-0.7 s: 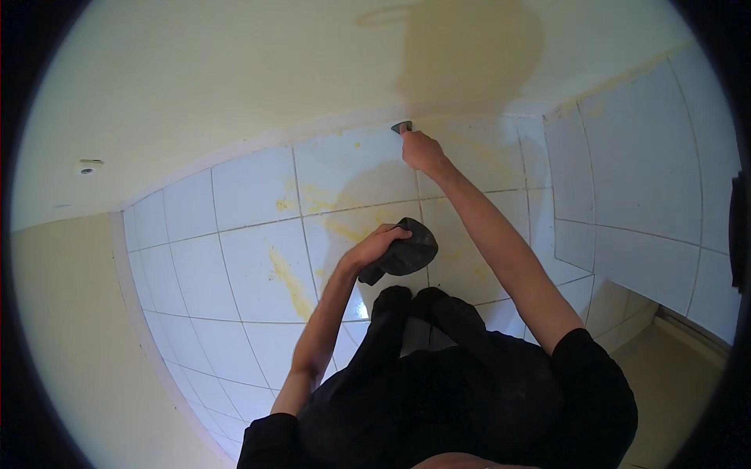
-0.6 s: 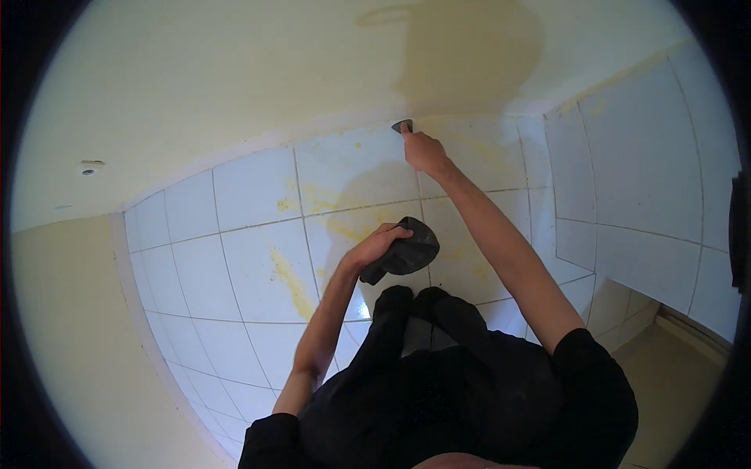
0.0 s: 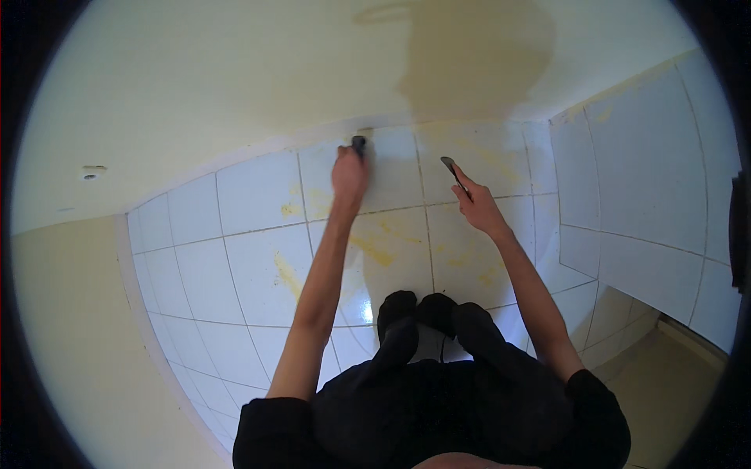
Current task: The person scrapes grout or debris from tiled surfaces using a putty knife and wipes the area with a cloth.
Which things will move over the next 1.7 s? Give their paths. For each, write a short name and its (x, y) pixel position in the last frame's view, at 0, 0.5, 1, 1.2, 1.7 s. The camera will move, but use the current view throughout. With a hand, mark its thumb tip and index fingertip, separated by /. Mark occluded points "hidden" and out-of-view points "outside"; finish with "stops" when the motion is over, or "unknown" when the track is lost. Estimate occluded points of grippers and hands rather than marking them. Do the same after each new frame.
metal putty knife: (454, 174) (502, 195) (478, 191) (485, 168) (502, 172)
dark gray cloth: (358, 149) (479, 159) (365, 143) (457, 185) (446, 170)
left hand: (364, 154)/(356, 155) (478, 160)/(477, 148) (377, 153)/(368, 141) (460, 172)/(462, 164) (450, 160)/(455, 159)
right hand: (456, 190)/(456, 167) (499, 215)/(503, 189) (480, 210)/(482, 186) (490, 186)/(479, 180) (511, 175)/(519, 184)

